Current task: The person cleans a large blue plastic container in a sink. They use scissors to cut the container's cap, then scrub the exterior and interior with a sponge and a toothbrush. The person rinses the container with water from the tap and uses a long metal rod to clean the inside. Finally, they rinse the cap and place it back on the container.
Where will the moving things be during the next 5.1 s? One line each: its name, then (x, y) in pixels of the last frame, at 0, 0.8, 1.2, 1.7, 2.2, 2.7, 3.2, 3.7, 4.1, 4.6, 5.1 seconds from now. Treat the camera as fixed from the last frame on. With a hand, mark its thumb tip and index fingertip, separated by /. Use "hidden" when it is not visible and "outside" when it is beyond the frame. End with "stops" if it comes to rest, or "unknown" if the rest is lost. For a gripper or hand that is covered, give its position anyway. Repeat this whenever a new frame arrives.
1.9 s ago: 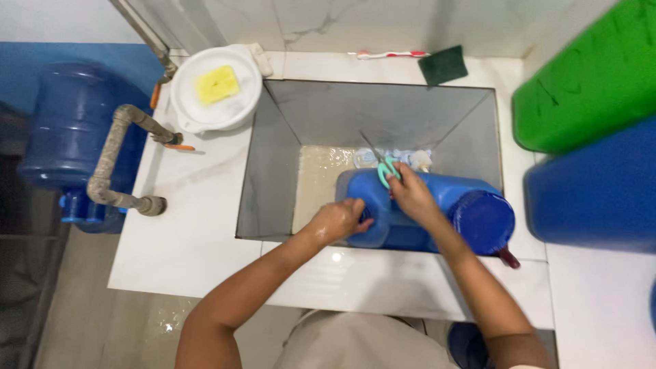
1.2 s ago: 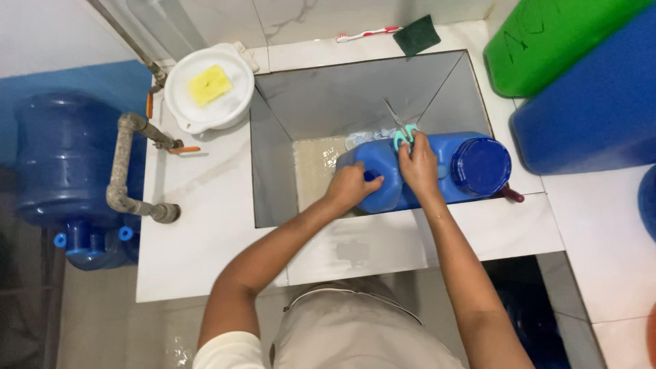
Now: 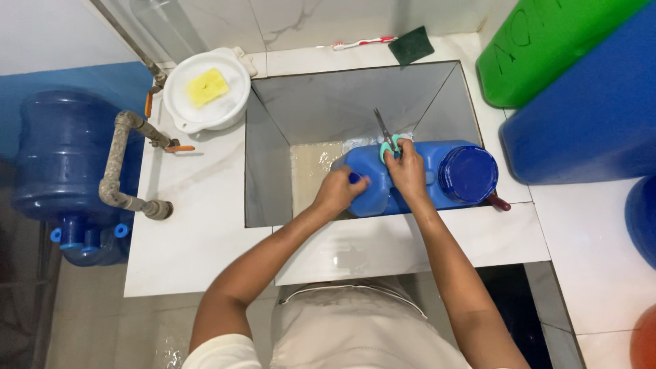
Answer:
scissors with mint-green handles: (387, 139) (338, 200) (336, 201) (340, 188) (305, 191) (302, 190) (303, 180) (309, 166) (330, 131) (336, 104) (305, 201)
small blue screw cap: (355, 178) (312, 170) (307, 170) (310, 176) (305, 183) (300, 181) (300, 178) (299, 174) (295, 169) (283, 168) (280, 172)
short blue plastic seal strip: hidden hidden hidden hidden hidden hidden hidden hidden (315, 154) (324, 114) hidden
left hand: (366, 184)/(352, 183) (319, 176)/(317, 163) (312, 177)/(310, 167) (316, 183)/(313, 173) (306, 192)/(309, 177) (302, 190)/(303, 177) (302, 187)/(302, 170) (304, 182)/(299, 168) (285, 168)/(294, 167) (271, 161)/(286, 154) (270, 158)/(283, 158)
right hand: (386, 152)/(396, 144) (348, 194)/(334, 217) (349, 197)/(335, 227) (328, 196)/(331, 182) (321, 193)/(318, 181) (316, 192)/(315, 183) (313, 184)/(313, 174) (312, 176)/(317, 165) (330, 141)/(333, 138) (337, 115)/(345, 105) (304, 211)/(313, 222)

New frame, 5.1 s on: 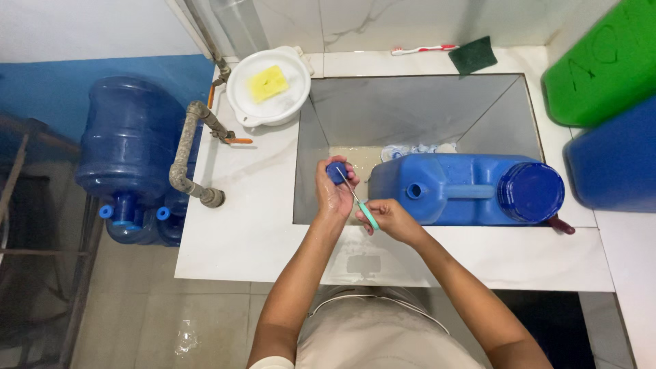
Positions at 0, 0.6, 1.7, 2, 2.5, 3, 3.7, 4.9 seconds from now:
blue plastic jerrycan with handle and wide mouth: (461, 190) (461, 190) (453, 193) (384, 192) (376, 191) (372, 188) (381, 196) (381, 196)
scissors with mint-green handles: (360, 203) (366, 207) (549, 145) (451, 163) (355, 152) (441, 181) (395, 145) (368, 175)
small blue screw cap: (336, 172) (343, 172) (264, 190) stops
large round blue lid: (532, 192) (532, 192) (514, 193) (431, 192) (397, 193) (397, 191) (348, 172) (363, 194)
left hand: (328, 158)/(341, 159) (333, 161)/(342, 162) (314, 175)/(304, 163) (415, 180)/(413, 164) (386, 202)/(366, 175) (372, 185)/(364, 172) (335, 171)/(328, 155) (362, 180)/(355, 162)
right hand: (359, 214)/(366, 225) (364, 218)/(360, 221) (539, 151)/(540, 156) (446, 179)/(457, 177) (360, 161)/(361, 163) (424, 185)/(432, 175) (384, 151)/(382, 145) (379, 179)/(377, 166)

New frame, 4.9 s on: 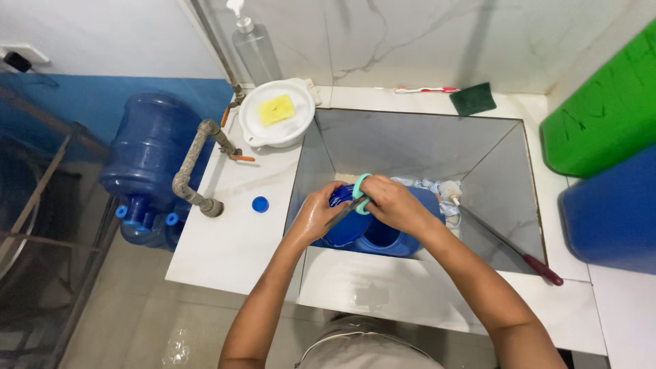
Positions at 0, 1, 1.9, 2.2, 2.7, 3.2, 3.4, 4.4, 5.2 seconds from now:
scissors with mint-green handles: (355, 200) (336, 132) (398, 127) (356, 151) (350, 186) (358, 164) (382, 133) (342, 171) (359, 109)
large round blue lid: (344, 217) (319, 163) (298, 133) (306, 135) (310, 134) (315, 131) (333, 137) (291, 127) (260, 142)
blue plastic seal ring: hidden (355, 165) (443, 194) stops
left hand: (350, 204)/(346, 187) (318, 168)/(318, 152) (283, 143)/(282, 127) (285, 143)/(289, 124) (297, 142)/(300, 125) (291, 145)/(313, 132) (311, 163)/(327, 146) (261, 145)/(284, 121) (231, 148)/(251, 140)
right hand: (365, 205)/(363, 193) (338, 143)/(344, 133) (396, 124)/(392, 128) (349, 162)/(361, 165) (346, 178)/(357, 192) (354, 164)/(347, 177) (360, 140)/(364, 142) (333, 182)/(342, 190) (359, 112)/(376, 117)

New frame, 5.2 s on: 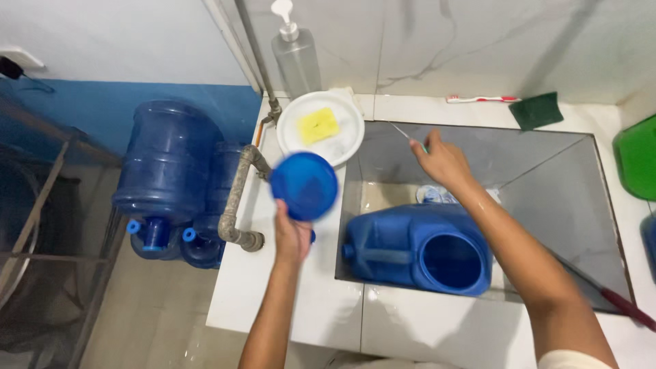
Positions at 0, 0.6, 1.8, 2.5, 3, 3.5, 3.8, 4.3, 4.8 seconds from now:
blue plastic jerrycan with handle and wide mouth: (417, 249) (417, 249) (417, 249) (417, 249) (417, 249) (417, 249) (417, 249) (441, 239) (444, 210)
scissors with mint-green handles: (413, 141) (397, 114) stops
large round blue lid: (304, 186) (353, 217) (396, 201) (384, 206) (394, 223) (332, 203) (302, 208) (296, 214) (296, 214)
yellow sponge: (318, 125) (304, 138) (425, 181) (406, 217) (400, 191) (377, 210) (432, 236) (472, 198) (468, 180)
left hand: (274, 197)/(292, 182) (321, 203)/(347, 202) (371, 191)/(392, 191) (367, 194)/(391, 194) (360, 201)/(396, 199) (344, 222)/(341, 206) (347, 228)/(337, 199) (432, 249)/(420, 235) (445, 198)/(421, 192)
right hand: (413, 145)/(430, 148) (322, 150)/(298, 131) (413, 191)/(420, 178) (392, 215)/(403, 198) (405, 189)/(402, 186) (384, 193)/(388, 192) (432, 237)/(435, 227) (471, 200)/(477, 196) (474, 185)/(478, 175)

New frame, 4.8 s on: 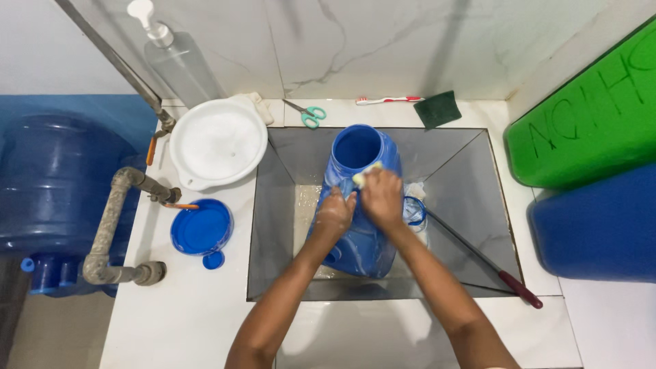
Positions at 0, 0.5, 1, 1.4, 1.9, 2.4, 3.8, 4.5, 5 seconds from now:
blue plastic jerrycan with handle and wide mouth: (357, 203) (358, 196) (334, 199) (333, 208) (332, 206) (334, 210) (322, 205) (334, 207) (354, 209)
yellow sponge: (366, 174) (359, 190) (327, 232) (337, 232) (333, 211) (331, 197) (321, 254) (345, 207) (363, 158)
left hand: (354, 192)/(334, 187) (347, 184)/(328, 183) (291, 198)/(281, 205) (285, 201)/(277, 211) (287, 204)/(280, 216) (288, 200)/(278, 210) (278, 192)/(275, 207) (288, 198)/(281, 208) (318, 206)/(311, 205)
right hand: (383, 177)/(387, 166) (359, 211)/(359, 190) (334, 248)/(330, 230) (341, 242)/(338, 225) (341, 229)/(339, 212) (336, 216)/(339, 197) (333, 268)/(326, 263) (340, 224)/(340, 207) (378, 179)/(376, 165)

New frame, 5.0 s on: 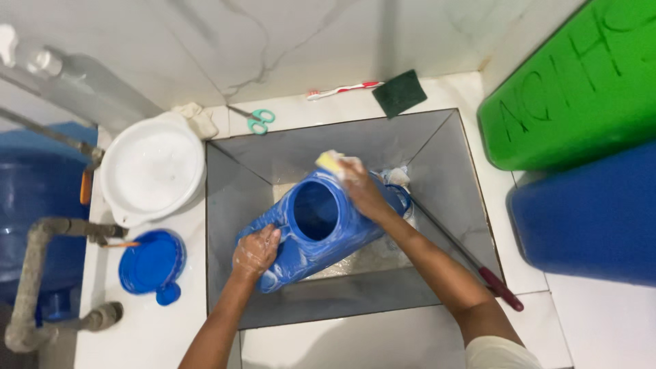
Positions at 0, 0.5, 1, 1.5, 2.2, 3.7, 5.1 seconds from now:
blue plastic jerrycan with handle and wide mouth: (318, 228) (341, 216) (317, 221) (313, 230) (311, 226) (307, 221) (316, 215)
yellow sponge: (330, 163) (354, 167) (316, 157) (334, 161) (320, 156) hidden (353, 135)
left hand: (278, 229)/(274, 225) (327, 198)/(324, 187) (291, 205)/(282, 189) (288, 216)/(281, 194) (288, 222)/(281, 202) (292, 196)/(280, 184) (208, 174)/(209, 174)
right hand: (348, 184)/(346, 168) (369, 183)/(363, 170) (307, 183)/(309, 165) (332, 171)/(334, 160) (339, 167)/(336, 160) (289, 218)/(292, 212) (360, 148)/(357, 123)

